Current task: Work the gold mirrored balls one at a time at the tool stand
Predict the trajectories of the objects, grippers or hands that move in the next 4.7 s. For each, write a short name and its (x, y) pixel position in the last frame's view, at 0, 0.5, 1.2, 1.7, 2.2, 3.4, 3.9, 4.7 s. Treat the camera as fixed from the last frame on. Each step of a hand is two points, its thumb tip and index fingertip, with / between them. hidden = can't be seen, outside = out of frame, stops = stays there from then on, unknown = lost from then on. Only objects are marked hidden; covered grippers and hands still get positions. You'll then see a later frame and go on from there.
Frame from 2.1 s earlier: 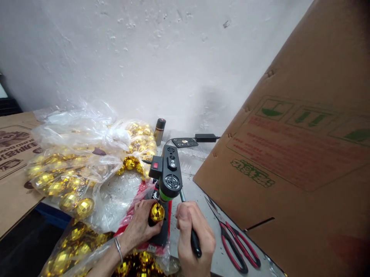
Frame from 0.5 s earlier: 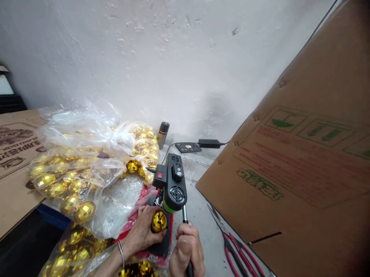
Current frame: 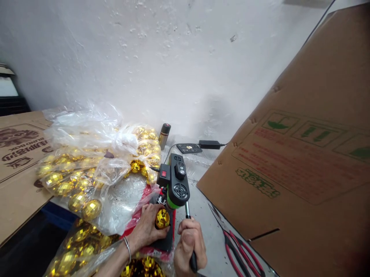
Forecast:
gold mirrored ball: hidden hidden hidden (144, 180) (151, 212) (161, 218) stops
black-handled drill press lever: (191, 250) (178, 244) (195, 245) (197, 245) (203, 238) (201, 244) (192, 250) (191, 251)
left hand: (164, 228)/(164, 210) (165, 229)/(164, 210) (146, 188)/(151, 181) (148, 182)/(147, 177) (158, 214)/(152, 204) (164, 227)/(162, 216) stops
right hand: (188, 232)/(176, 240) (178, 235)/(169, 239) (189, 220)/(182, 234) (188, 218)/(182, 233) (193, 212)/(189, 233) (190, 220)/(184, 235) (188, 230)/(178, 241) (187, 231)/(175, 241)

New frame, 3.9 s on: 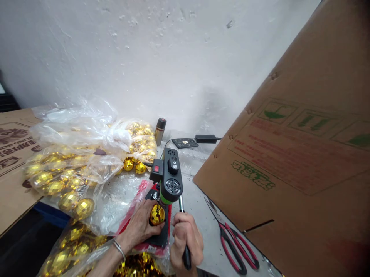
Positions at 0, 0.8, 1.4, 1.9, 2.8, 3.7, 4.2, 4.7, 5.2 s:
gold mirrored ball: (129, 164) (129, 164) (129, 164) (129, 164) (128, 167) (146, 211) (153, 216) (157, 214) (157, 215)
black-handled drill press lever: (185, 246) (184, 247) (180, 245) (192, 240) (188, 242) (189, 243) (192, 243) (192, 245) (186, 248)
left hand: (161, 224)/(158, 212) (161, 223)/(160, 210) (161, 222)/(160, 208) (161, 225)/(160, 205) (131, 167)/(127, 166) (148, 210)/(146, 200) (156, 224)/(154, 205) (162, 224)/(160, 207) (160, 225)/(159, 208)
right hand: (181, 225)/(170, 237) (180, 227)/(168, 237) (178, 226)/(167, 236) (182, 214)/(173, 225) (180, 215)/(172, 230) (181, 217)/(172, 232) (183, 217)/(174, 230) (183, 219)/(175, 234) (182, 226)/(172, 239)

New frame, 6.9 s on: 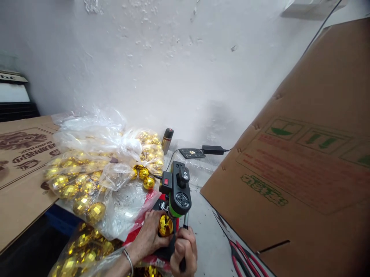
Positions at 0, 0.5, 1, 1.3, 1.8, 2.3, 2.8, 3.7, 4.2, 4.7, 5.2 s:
gold mirrored ball: (165, 225) (154, 249) hidden hidden hidden hidden hidden hidden hidden hidden hidden
gold mirrored ball: (149, 182) (149, 182) (148, 183) (145, 189) (157, 220) (163, 225) stops
black-handled drill press lever: (184, 255) (207, 250) (203, 253) (203, 253) (215, 240) (213, 246) (199, 261) (198, 261) (197, 261) (196, 260) (186, 258)
left hand: (169, 238)/(166, 217) (158, 239)/(156, 213) (152, 186)/(149, 180) (149, 183)/(148, 187) (162, 222)/(156, 209) (166, 235)/(165, 216) (168, 237)/(166, 223) (167, 236)/(166, 222) (168, 237)/(165, 223) (168, 236)/(166, 219) (168, 235)/(168, 217)
right hand: (180, 242)/(172, 247) (199, 219)/(189, 234) (194, 226)/(188, 241) (193, 227)/(187, 241) (205, 210)/(195, 233) (201, 215)/(196, 238) (195, 236)/(185, 250) (194, 239)/(182, 250) (192, 240)/(180, 248) (192, 238)/(180, 246) (187, 241)/(178, 248)

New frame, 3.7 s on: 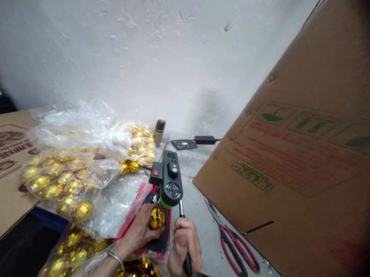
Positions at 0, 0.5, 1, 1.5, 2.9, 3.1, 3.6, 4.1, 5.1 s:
gold mirrored ball: hidden hidden hidden hidden (136, 203) (146, 217) (153, 214) (156, 218) (157, 218)
black-handled drill press lever: (186, 253) (185, 252) (184, 251) (175, 250) (197, 236) (196, 237) (195, 241) (194, 246) (185, 252)
left hand: (160, 227)/(158, 214) (160, 228)/(157, 215) (161, 227)/(159, 211) (161, 226)/(160, 209) (137, 199)/(140, 199) (151, 222)/(149, 205) (156, 221)/(154, 217) (161, 226)/(158, 211) (160, 227)/(158, 212)
right hand: (182, 231)/(171, 243) (181, 232)/(169, 241) (180, 230)/(169, 239) (176, 234)/(167, 241) (189, 206)/(182, 231) (188, 207)/(181, 231) (185, 211)/(181, 234) (186, 218)/(176, 234) (181, 230)/(169, 242)

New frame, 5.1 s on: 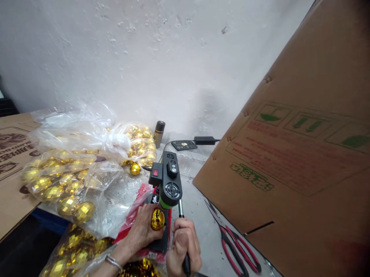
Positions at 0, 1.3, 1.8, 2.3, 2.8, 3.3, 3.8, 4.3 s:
gold mirrored ball: (135, 169) (135, 169) (134, 170) (132, 176) (145, 215) (152, 216) (156, 218) (157, 219)
black-handled drill press lever: (185, 252) (191, 246) (191, 245) (191, 244) (197, 235) (195, 241) (195, 243) (186, 252)
left hand: (161, 228)/(159, 213) (160, 228)/(159, 209) (132, 178)/(138, 172) (136, 181)/(135, 172) (150, 206)/(149, 206) (157, 221)/(154, 206) (160, 226)/(159, 211) (159, 228)/(158, 214)
right hand: (181, 230)/(169, 242) (182, 221)/(173, 233) unknown

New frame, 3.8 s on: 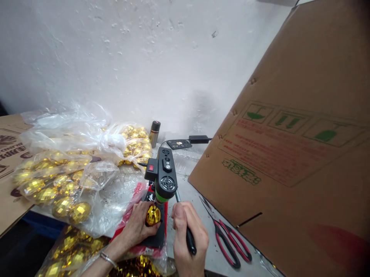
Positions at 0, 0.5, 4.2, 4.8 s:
gold mirrored ball: hidden hidden (127, 197) (147, 210)
black-handled drill press lever: (188, 233) (180, 243) (181, 235) (187, 231)
left hand: (157, 223)/(155, 210) (156, 226)/(155, 212) (128, 191)/(128, 192) (151, 212)/(148, 202)
right hand: (179, 207)/(172, 227) (177, 223)/(166, 236) (174, 213)/(165, 228) (178, 205)/(171, 226)

